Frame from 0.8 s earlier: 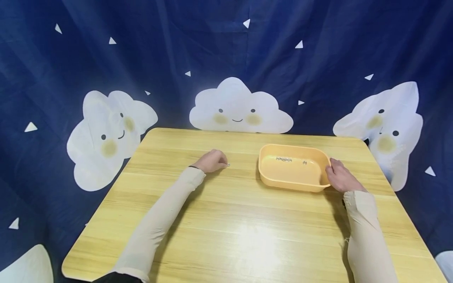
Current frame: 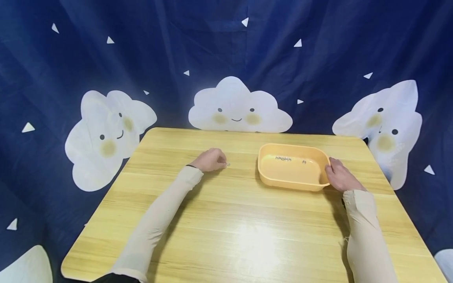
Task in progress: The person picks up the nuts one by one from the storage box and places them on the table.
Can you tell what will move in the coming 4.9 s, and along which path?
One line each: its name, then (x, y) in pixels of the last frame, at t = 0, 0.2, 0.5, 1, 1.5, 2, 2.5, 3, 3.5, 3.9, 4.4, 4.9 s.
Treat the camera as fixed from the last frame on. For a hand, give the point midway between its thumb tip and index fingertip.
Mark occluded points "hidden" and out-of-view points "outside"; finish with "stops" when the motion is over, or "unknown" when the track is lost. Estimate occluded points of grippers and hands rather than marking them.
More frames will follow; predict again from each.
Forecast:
left hand: (225, 164) (223, 156) (230, 146) (250, 148) (264, 157) (272, 160) (273, 161) (275, 163) (278, 165) stops

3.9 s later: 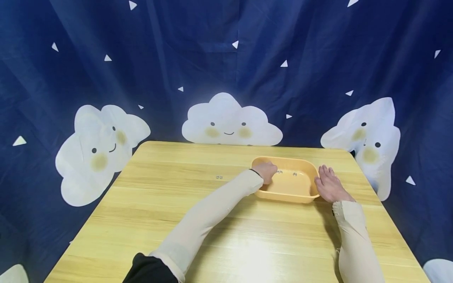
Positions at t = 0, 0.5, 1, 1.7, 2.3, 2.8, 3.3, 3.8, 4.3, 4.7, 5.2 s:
small silver metal nut: hidden hidden hidden hidden hidden (263, 171) (255, 164) (249, 163) (243, 163) (238, 165) (230, 170)
left hand: (270, 177) (269, 179) (269, 178) (269, 178) (263, 178) (257, 170) (254, 165) (249, 164) (242, 164) (238, 165) (230, 169)

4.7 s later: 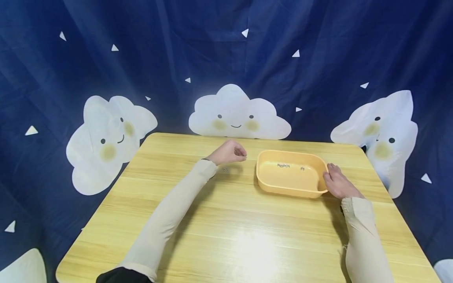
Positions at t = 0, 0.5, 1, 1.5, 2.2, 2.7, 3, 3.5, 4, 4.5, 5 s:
small silver metal nut: (245, 159) (237, 164) (233, 168) stops
left hand: (245, 159) (237, 163) (234, 168) (231, 171) (230, 171) (228, 160) (230, 151) (246, 148) (260, 156) (270, 165) (276, 166)

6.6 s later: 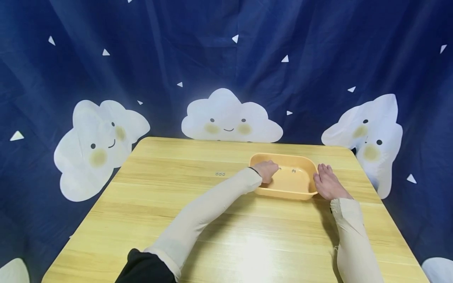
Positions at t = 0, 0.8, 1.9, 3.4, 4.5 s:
small silver metal nut: hidden hidden (264, 174) (243, 161) (228, 174)
left hand: (269, 176) (268, 176) (260, 178) (243, 162) (228, 174)

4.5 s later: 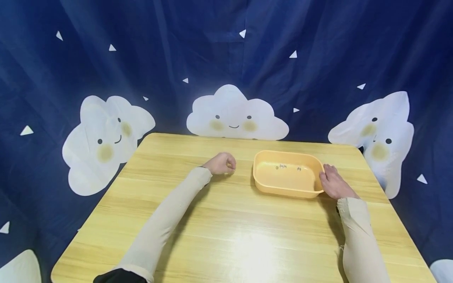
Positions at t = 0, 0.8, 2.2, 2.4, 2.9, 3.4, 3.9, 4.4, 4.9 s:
left hand: (233, 172) (231, 170) (233, 167) (233, 166) (233, 152) (255, 153) (268, 161) (273, 168) (279, 170)

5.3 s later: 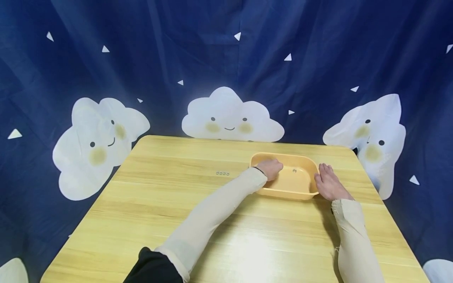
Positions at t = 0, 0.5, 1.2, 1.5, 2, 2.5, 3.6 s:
left hand: (275, 173) (274, 177) (273, 179) (274, 179) (276, 178) (274, 178) (266, 177)

